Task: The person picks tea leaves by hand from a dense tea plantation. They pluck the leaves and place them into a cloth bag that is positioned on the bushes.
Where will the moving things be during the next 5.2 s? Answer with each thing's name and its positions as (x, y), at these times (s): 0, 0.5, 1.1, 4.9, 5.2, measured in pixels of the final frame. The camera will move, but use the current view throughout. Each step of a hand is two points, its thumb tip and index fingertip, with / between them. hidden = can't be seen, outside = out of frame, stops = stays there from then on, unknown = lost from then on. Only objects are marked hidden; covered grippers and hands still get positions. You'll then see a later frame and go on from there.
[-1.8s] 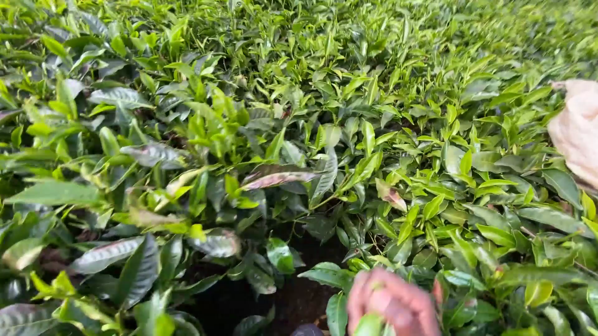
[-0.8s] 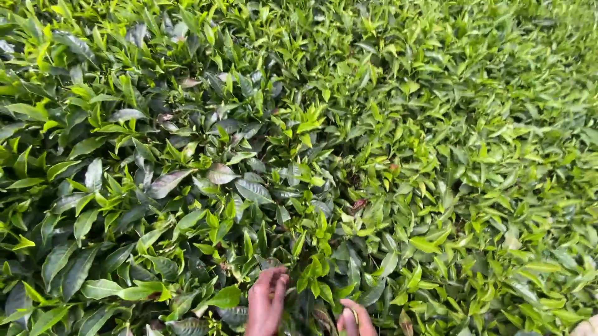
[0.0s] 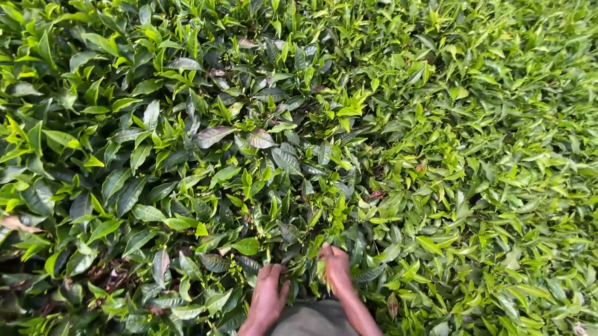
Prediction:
bunch of plucked tea leaves: (322, 269) (339, 263) (349, 293) hidden hidden
small sprig of tea leaves: hidden hidden hidden (270, 269) (278, 259)
left hand: (285, 285)/(286, 272) (291, 299)/(290, 280) outside (273, 276)/(281, 276) (290, 265)/(292, 264)
right hand: (327, 244)/(320, 251) (355, 241)/(343, 242) (357, 270)/(349, 270) outside outside

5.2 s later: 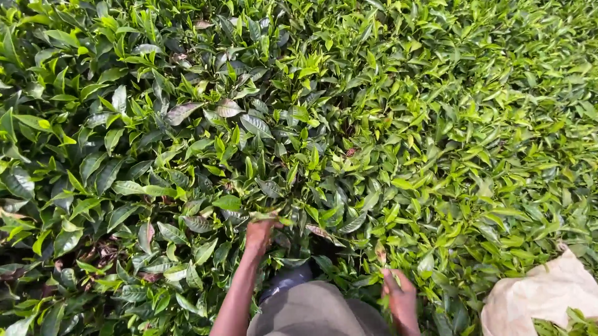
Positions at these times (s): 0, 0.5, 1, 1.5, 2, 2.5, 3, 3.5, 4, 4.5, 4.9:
bunch of plucked tea leaves: hidden (315, 233) (331, 215) (349, 194) (334, 184) (317, 183) (334, 151) (326, 158) (339, 134) (332, 125) (303, 128)
small sprig of tea leaves: (266, 217) (266, 201) (250, 194) hidden hidden hidden hidden hidden hidden hidden hidden
left hand: (278, 220)/(280, 220) (263, 204)/(265, 222) (263, 193)/(259, 200) (238, 195)/(233, 203) (242, 187)/(241, 196) (236, 189)/(244, 205) (262, 170)/(267, 182) (272, 177)/(283, 186) (283, 170)/(296, 179) (290, 171)/(304, 182) (295, 166)/(309, 180)
right hand: (386, 271)/(380, 276) (319, 226)/(316, 230) (348, 200)/(345, 198) (364, 174)/(363, 176) (347, 161)/(354, 161) (305, 161)/(303, 169) (331, 129)/(327, 140) (313, 138)/(316, 145) (328, 112)/(327, 117) (315, 111)/(315, 119) (280, 111)/(288, 121)

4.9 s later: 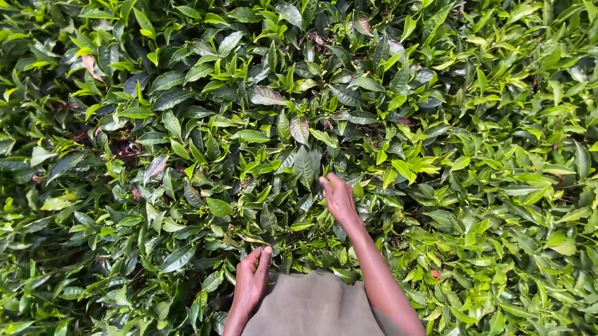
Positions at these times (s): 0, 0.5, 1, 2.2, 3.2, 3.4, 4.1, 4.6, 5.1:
bunch of plucked tea leaves: (326, 211) (348, 199) (325, 192) (238, 178) (222, 171) (231, 174) (294, 221) (329, 197) (347, 184)
small sprig of tea leaves: hidden hidden hidden hidden (191, 182) (177, 193) hidden hidden (285, 158)
left hand: (268, 246)/(266, 269) (243, 267)/(250, 288) (217, 241)/(221, 261) (170, 190)/(171, 212) (187, 161)/(190, 173) (183, 167)/(188, 179) (266, 134)/(275, 143) (299, 146)/(293, 156) (279, 133)/(288, 149)
right hand: (323, 177)/(324, 189) (352, 173)/(359, 174) (321, 166)/(322, 170) (245, 154)/(247, 164) (226, 146)/(240, 136) (236, 145)/(240, 146) (304, 194)/(307, 192) (331, 171)/(330, 171) (349, 156)/(345, 156)

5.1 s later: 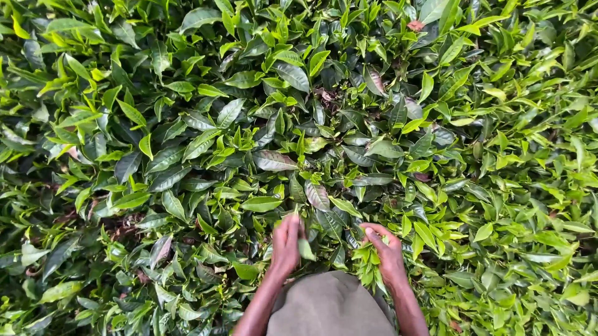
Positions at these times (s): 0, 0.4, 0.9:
small sprig of tea leaves: (304, 245) (310, 201) (315, 231)
left hand: (295, 218)/(305, 232) (317, 172)/(320, 191) (311, 213)/(313, 222)

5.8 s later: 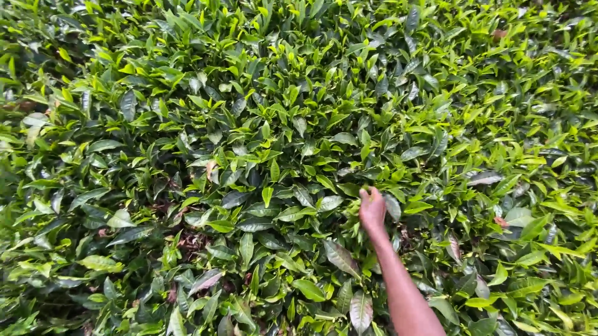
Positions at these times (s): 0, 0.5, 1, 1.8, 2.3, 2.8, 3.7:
bunch of plucked tea leaves: (353, 217) (325, 242) (305, 238) (275, 232) (261, 249) (236, 222) (246, 275)
small sprig of tea leaves: hidden hidden hidden hidden (223, 262) (197, 244) (197, 220)
right hand: (365, 196)/(365, 190) (329, 221)/(331, 224) (310, 208)/(309, 210) (277, 209)/(283, 204) (273, 206)/(262, 218) (237, 191)/(237, 200) (254, 246)/(253, 249)

